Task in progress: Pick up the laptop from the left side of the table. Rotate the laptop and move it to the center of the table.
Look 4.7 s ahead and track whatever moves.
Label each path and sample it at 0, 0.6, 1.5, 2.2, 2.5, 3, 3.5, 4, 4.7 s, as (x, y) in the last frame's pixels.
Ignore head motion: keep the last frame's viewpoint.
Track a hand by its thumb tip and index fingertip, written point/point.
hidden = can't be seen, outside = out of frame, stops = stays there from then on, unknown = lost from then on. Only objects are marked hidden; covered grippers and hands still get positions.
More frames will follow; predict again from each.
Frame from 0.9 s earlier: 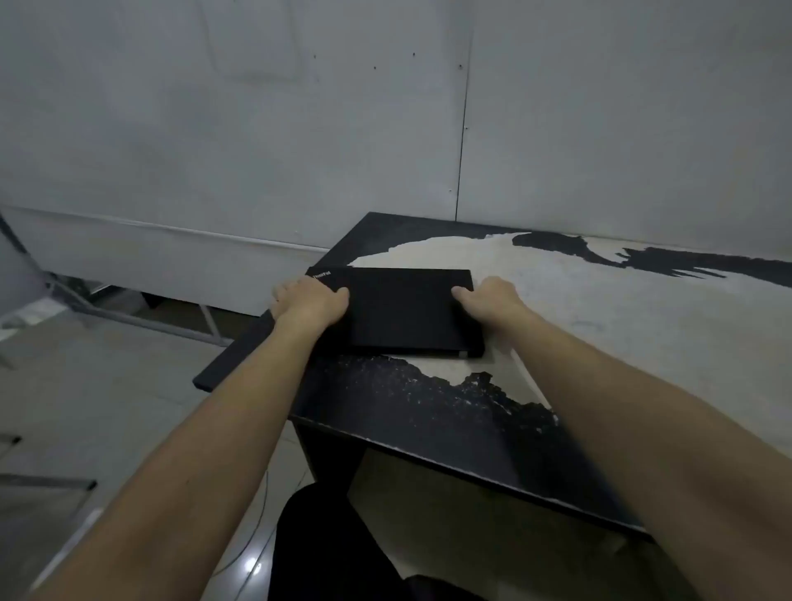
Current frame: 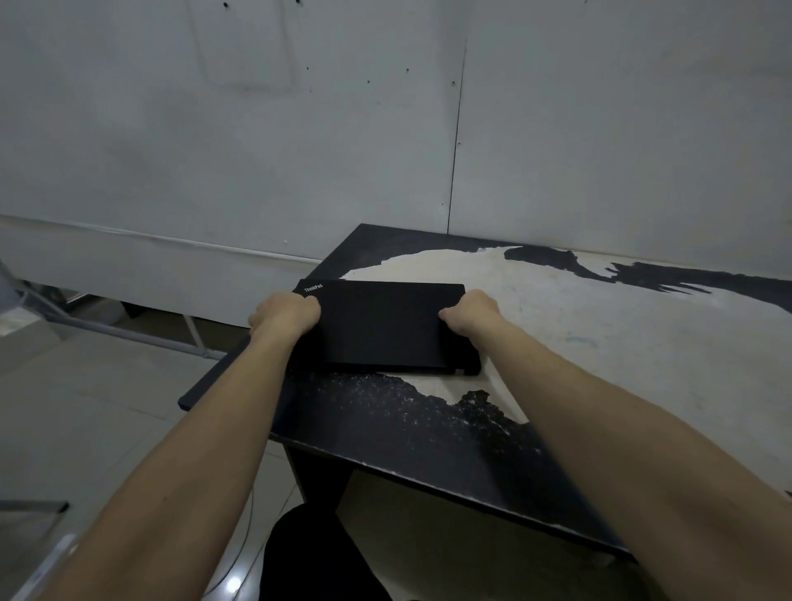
black laptop: (385, 325) (395, 312) (449, 260) (450, 266) (486, 284) (513, 344) (531, 285) (565, 242) (579, 296)
left hand: (306, 304)/(289, 312) (322, 286)/(312, 302) (388, 255)/(386, 265) (398, 240)/(392, 238) (430, 250)/(429, 242) (484, 276)/(490, 257) (405, 211)/(467, 244) (469, 241)/(466, 215) (484, 282)/(477, 270)
right hand: (444, 311)/(457, 316) (444, 292)/(449, 304) (511, 265)/(518, 275) (590, 232)/(544, 271) (559, 229)/(554, 248) (530, 245)/(555, 262) (613, 195)/(606, 229) (663, 213)/(654, 242) (653, 298)/(668, 309)

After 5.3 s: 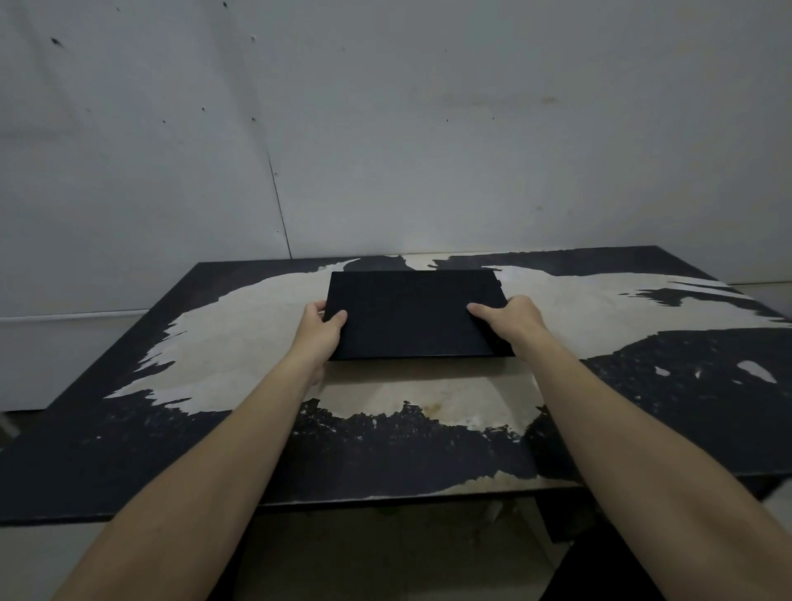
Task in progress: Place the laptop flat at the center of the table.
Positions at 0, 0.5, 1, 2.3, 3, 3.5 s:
black laptop: (417, 313) (435, 307) (440, 301) (442, 295) (438, 272) (437, 267)
left hand: (339, 311)/(333, 307) (367, 305)/(359, 303) (376, 295)/(367, 297) (416, 323)/(417, 309) (413, 297)/(415, 288) (413, 294)/(413, 283)
right hand: (468, 303)/(491, 320) (483, 300)/(507, 313) (485, 293)/(510, 306) (456, 326)/(462, 302) (453, 297)/(457, 279) (450, 294)/(456, 274)

